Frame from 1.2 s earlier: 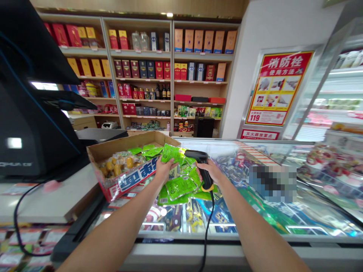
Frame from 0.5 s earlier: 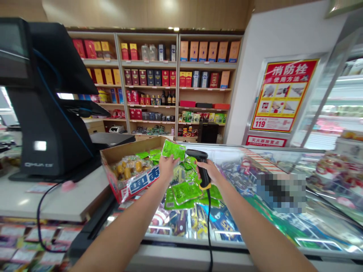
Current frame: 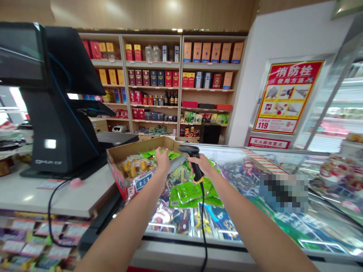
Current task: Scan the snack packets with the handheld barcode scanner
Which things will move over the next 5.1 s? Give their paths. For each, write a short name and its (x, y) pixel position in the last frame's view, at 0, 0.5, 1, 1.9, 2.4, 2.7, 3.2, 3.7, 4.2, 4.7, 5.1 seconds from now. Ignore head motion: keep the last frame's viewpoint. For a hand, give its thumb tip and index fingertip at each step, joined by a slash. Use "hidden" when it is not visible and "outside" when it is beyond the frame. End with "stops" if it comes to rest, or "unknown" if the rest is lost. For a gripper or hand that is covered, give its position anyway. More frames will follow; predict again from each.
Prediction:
black handheld barcode scanner: (194, 160) (215, 170) (214, 170) (212, 178) (210, 171) (193, 160) (211, 165) (217, 165) (214, 166) (210, 173) (208, 176)
green snack packet: hidden (197, 162) (192, 161) (189, 162) (185, 156) (170, 147) (161, 154) hidden hidden hidden hidden
green snack packet: hidden hidden hidden hidden hidden hidden hidden (201, 166) (191, 168) (188, 161) (189, 158)
left hand: (168, 149)/(165, 146) (195, 163)/(190, 164) (186, 156)/(182, 158) (182, 156)/(179, 160) (178, 154)/(176, 156) (164, 143)/(161, 141) (181, 149)/(184, 149) (202, 164)/(201, 161) (187, 172)/(183, 166) (186, 163)/(184, 161) (184, 162)/(185, 159)
right hand: (188, 159)/(190, 161) (209, 167)/(211, 168) (209, 168)/(209, 168) (206, 179)/(207, 180) (205, 169)/(203, 170) (186, 158)/(187, 160) (205, 162)/(205, 164) (211, 162)/(213, 165) (208, 165)/(209, 166) (204, 173)/(204, 174) (202, 175)/(201, 176)

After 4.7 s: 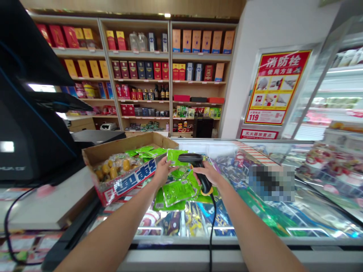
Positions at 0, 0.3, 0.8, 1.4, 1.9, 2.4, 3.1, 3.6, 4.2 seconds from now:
black handheld barcode scanner: (199, 168) (197, 172) (196, 171) (179, 153) (193, 159) (204, 163) (204, 168) (203, 168) (183, 153)
green snack packet: (177, 157) (177, 154) (178, 153) (155, 141) (153, 152) hidden hidden hidden hidden
green snack packet: hidden hidden hidden hidden hidden (180, 170) (174, 163) (174, 162) (161, 141)
left hand: (174, 160)/(172, 157) (173, 158)/(173, 155) (173, 157)/(174, 155) (154, 142)/(153, 137) (176, 180)/(171, 176) (179, 178)/(176, 171) (174, 163)/(168, 161) (174, 163)/(167, 161) (155, 145)/(153, 141)
right hand: (193, 169)/(193, 170) (190, 172)/(190, 172) (189, 172)/(190, 173) (171, 152)/(175, 155) (186, 157)/(188, 159) (200, 161)/(198, 161) (196, 168)/(197, 168) (196, 168)/(198, 171) (177, 152)/(179, 154)

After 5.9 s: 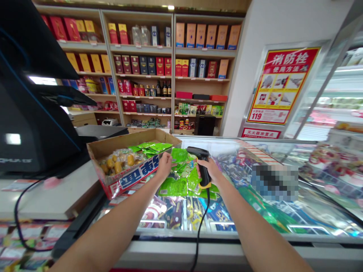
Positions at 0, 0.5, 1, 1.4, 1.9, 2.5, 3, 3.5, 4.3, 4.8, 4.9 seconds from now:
black handheld barcode scanner: (202, 163) (199, 169) (200, 170) (193, 157) (185, 149) (200, 163) (206, 164) (207, 163) (199, 160) (180, 146) (181, 146)
green snack packet: (179, 156) (180, 152) (180, 152) (167, 138) (163, 147) hidden hidden hidden hidden hidden hidden
green snack packet: hidden hidden hidden hidden hidden (180, 165) (178, 158) (179, 159) (173, 146) (158, 146) (161, 147)
left hand: (174, 156)/(172, 158) (175, 154)/(172, 154) (175, 154)/(172, 155) (163, 143)/(160, 139) (162, 138)/(159, 132) (179, 171)/(177, 166) (174, 155)/(173, 158) (175, 155)/(172, 160) (169, 150)/(170, 147) (155, 139)/(148, 134) (156, 139)/(149, 133)
right hand: (196, 161)/(197, 164) (193, 169)/(193, 169) (193, 169)/(193, 170) (186, 154)/(186, 157) (180, 147)/(180, 149) (194, 161)/(196, 163) (198, 163)/(199, 164) (199, 163)/(204, 168) (193, 157)/(193, 160) (173, 143)/(177, 146) (175, 144)/(178, 147)

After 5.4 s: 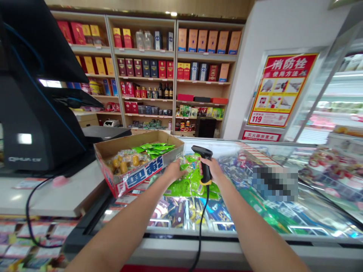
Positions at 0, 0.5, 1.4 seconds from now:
green snack packet: (186, 168) (185, 165) (183, 160)

